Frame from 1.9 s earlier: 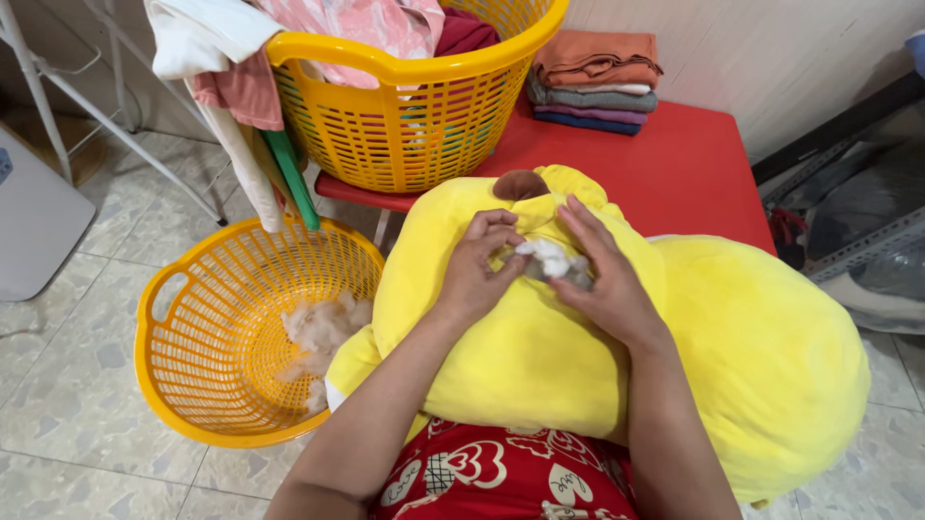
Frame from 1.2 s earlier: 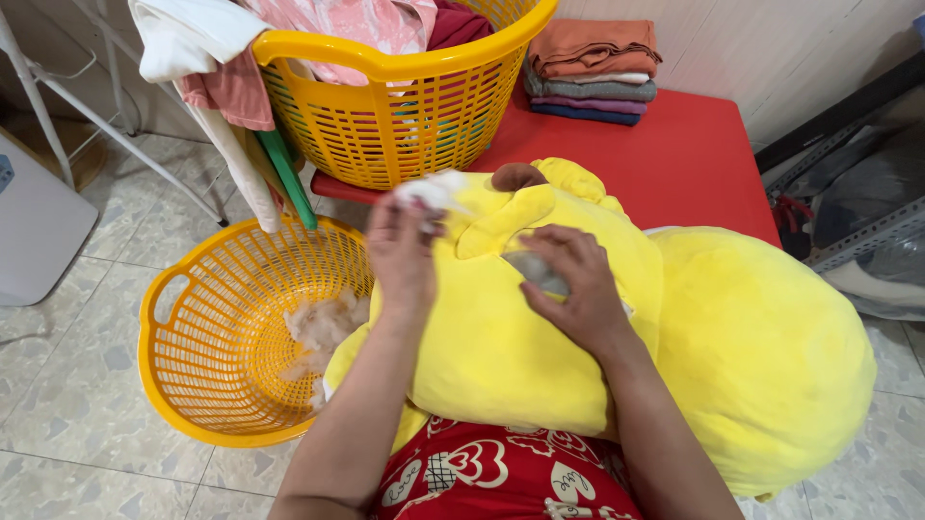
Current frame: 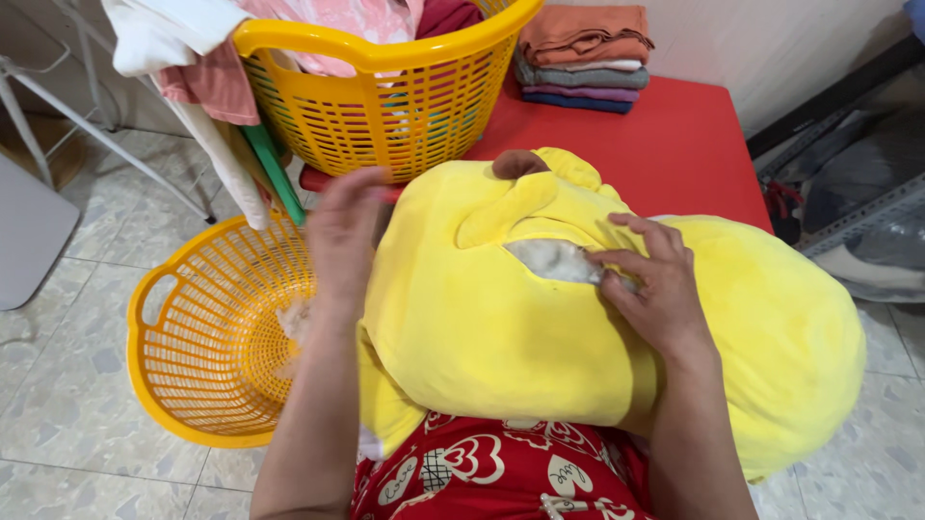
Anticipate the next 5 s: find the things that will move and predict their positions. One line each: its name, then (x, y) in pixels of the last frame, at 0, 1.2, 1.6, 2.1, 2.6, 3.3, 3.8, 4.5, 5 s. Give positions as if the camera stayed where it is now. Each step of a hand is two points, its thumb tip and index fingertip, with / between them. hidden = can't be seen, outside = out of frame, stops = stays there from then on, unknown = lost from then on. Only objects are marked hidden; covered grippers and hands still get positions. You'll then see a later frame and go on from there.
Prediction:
yellow plush toy: (600, 332) (595, 341) (595, 348) (596, 344) (599, 342) (554, 318) (562, 309) (568, 316) (570, 331)
tuft of white stuffing: hidden hidden hidden hidden (613, 257) (555, 223) (554, 260) (591, 266) (596, 271)
left hand: (381, 198)/(378, 177) (565, 301)/(560, 255) (559, 311)/(555, 262) (559, 309)/(553, 258) (558, 298)/(553, 258) (559, 273)/(546, 222) (567, 290)/(561, 228) (563, 281)/(571, 261) (609, 294)/(610, 245)
right hand: (606, 280)/(591, 256) (571, 276)/(568, 259) (612, 318)/(612, 275) (609, 316)/(616, 274) (614, 274)/(619, 267) (571, 247)/(576, 235) (580, 265)/(588, 258) (592, 276)/(601, 244) (589, 283)/(607, 242)

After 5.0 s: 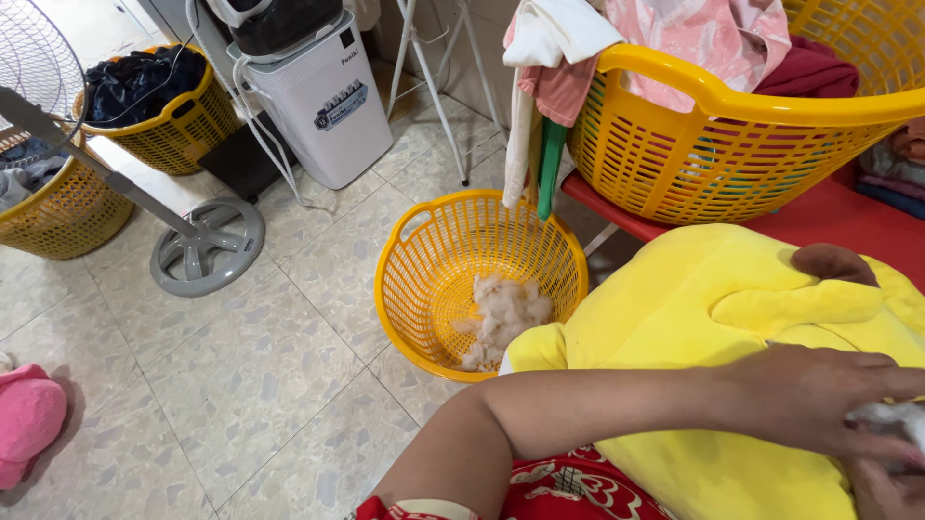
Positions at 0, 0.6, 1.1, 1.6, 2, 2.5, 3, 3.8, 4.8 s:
yellow plush toy: (795, 462) (841, 509) (849, 497) (825, 479) (864, 513) outside outside (891, 513) (847, 476)
tuft of white stuffing: (889, 419) (855, 373) (661, 226) (493, 278) hidden hidden hidden hidden hidden
tuft of white stuffing: hidden hidden hidden hidden hidden (898, 425) (863, 397) outside (713, 251)
left hand: (898, 457)/outside (855, 405)/(898, 373) (669, 234)/(676, 213) (484, 253)/(478, 263) (640, 265)/(634, 245) (880, 424)/(901, 385) (901, 433)/(909, 377) outside (706, 261)/(702, 242)
right hand: (851, 426)/(909, 392) (854, 430)/outside (860, 443)/(912, 384) (827, 429)/(870, 366) (847, 444)/outside (891, 471)/outside (875, 414)/(897, 382) outside (831, 413)/(874, 353)

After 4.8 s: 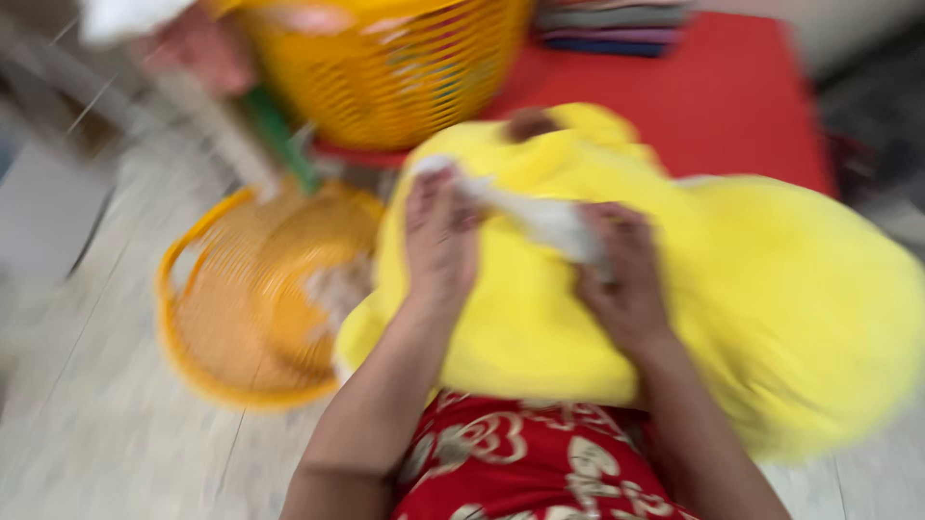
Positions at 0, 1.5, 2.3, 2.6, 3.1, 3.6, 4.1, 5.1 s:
yellow plush toy: (607, 311) (571, 315) (686, 313) (669, 322) (648, 323) (642, 312) (636, 312) (641, 318)
tuft of white stuffing: hidden hidden (632, 240) (611, 238) (591, 246) (614, 237) (601, 234) (582, 232)
left hand: (447, 186)/(436, 170) (267, 285)/(264, 277) (643, 258)/(635, 220) (610, 246)/(604, 227) (597, 280)/(586, 208) (616, 276)/(590, 213) (580, 241)/(582, 223) (559, 224)/(566, 223)
right hand: (582, 266)/(582, 206) (374, 296)/(321, 236) (666, 234)/(660, 189) (611, 265)/(610, 215) (620, 260)/(604, 237) (647, 239)/(630, 227) (599, 266)/(603, 208) (611, 259)/(598, 241)

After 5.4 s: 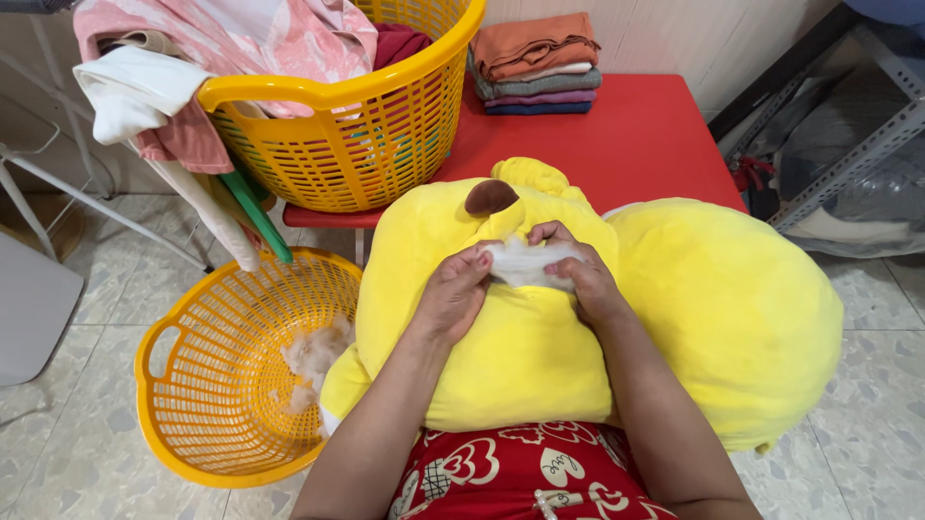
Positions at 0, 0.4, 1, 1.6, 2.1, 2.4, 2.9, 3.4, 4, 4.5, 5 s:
yellow plush toy: (575, 329) (570, 330) (585, 327) (580, 338) (573, 322) (555, 323) (544, 313) (573, 315) (588, 320) (573, 323) (574, 323)
tuft of white stuffing: (523, 261) (497, 246) (503, 256) (482, 264) (402, 240) (252, 276) (294, 346) hidden hidden hidden hidden
left hand: (485, 253)/(505, 247) (473, 247)/(475, 238) (485, 261)/(491, 245) (482, 267)/(477, 259) (396, 251)/(391, 235) (248, 286)/(245, 278) (288, 360)/(254, 385) (398, 247)/(399, 226) (531, 297)/(526, 286) (521, 306)/(508, 294) (537, 258)/(536, 226)
right hand: (558, 272)/(536, 245) (516, 286)/(518, 231) (507, 284)/(507, 273) (511, 288)/(508, 281) (520, 282)/(514, 275) (520, 285)/(518, 275) (520, 276)/(515, 255) (578, 247)/(561, 210) (558, 269)/(554, 251) (556, 224)/(551, 235) (558, 251)/(550, 229)

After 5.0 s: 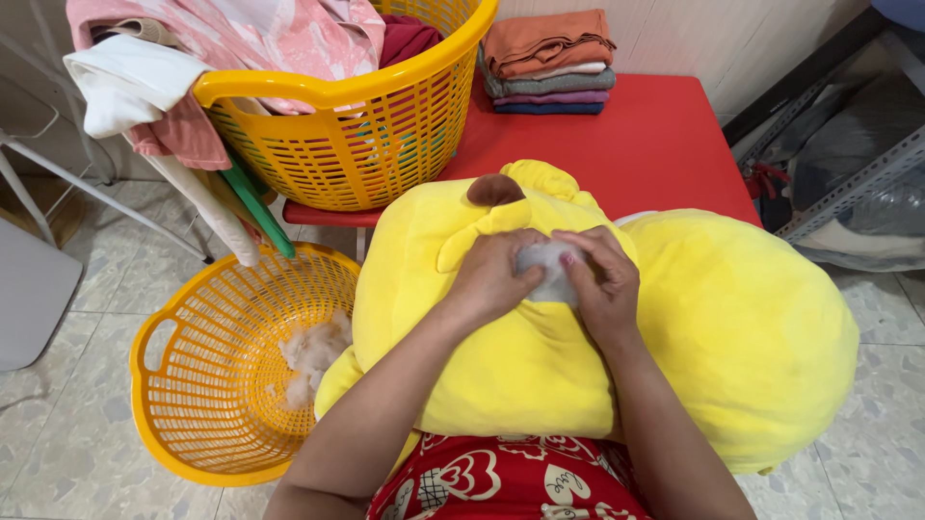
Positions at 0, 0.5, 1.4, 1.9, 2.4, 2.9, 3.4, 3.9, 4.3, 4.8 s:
tuft of white stuffing: (546, 266) (525, 259) (543, 270) (478, 227) (278, 262) hidden hidden hidden hidden hidden
tuft of white stuffing: hidden hidden hidden hidden (540, 266) (540, 269) (558, 272) (561, 279) (503, 248) (503, 249)
left hand: (544, 269)/(545, 236) (525, 256)/(525, 236) (544, 268)/(552, 257) (472, 218)/(477, 197) (270, 267)/(266, 254) (283, 337)/(256, 351) (514, 254)/(526, 228) (538, 277)/(547, 261) (474, 222)/(479, 216) (494, 249)/(497, 234)
right hand: (566, 263)/(559, 241) (527, 292)/(548, 248) (532, 289)/(526, 272) (530, 287)/(536, 229) (539, 284)/(537, 249) (531, 284)/(535, 245) (558, 282)/(554, 267) (548, 295)/(566, 256) (535, 293)/(534, 273) (505, 275)/(506, 253)

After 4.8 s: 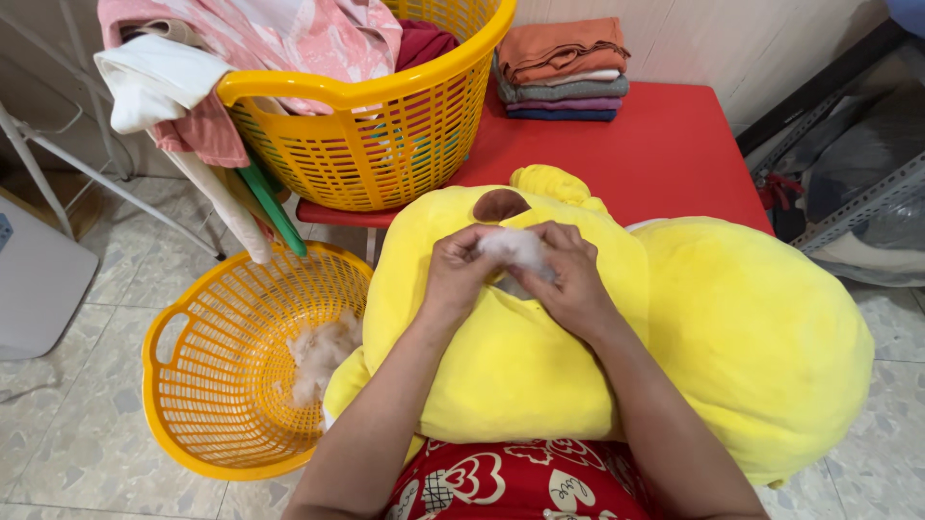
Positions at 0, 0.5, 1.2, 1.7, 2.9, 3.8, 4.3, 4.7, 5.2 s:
tuft of white stuffing: (513, 250) (419, 206) (297, 242) (290, 275) hidden hidden hidden hidden hidden
tuft of white stuffing: hidden (536, 266) (544, 263) (545, 264) (549, 265) (593, 250) (582, 269) (512, 224) (345, 210)
left hand: (504, 250)/(507, 236) (414, 217)/(411, 203) (290, 255)/(282, 250) (278, 277)/(277, 269) (467, 263)/(472, 255) (598, 286)/(589, 206) (588, 238)/(582, 234) (500, 202)/(512, 202) (328, 206)/(331, 200)
right hand: (515, 275)/(516, 254) (538, 285)/(524, 271) (540, 281)/(527, 268) (542, 280)/(528, 270) (553, 287)/(542, 248) (621, 255)/(598, 198) (620, 242)/(605, 207) (545, 291)/(534, 256) (553, 294)/(542, 237)

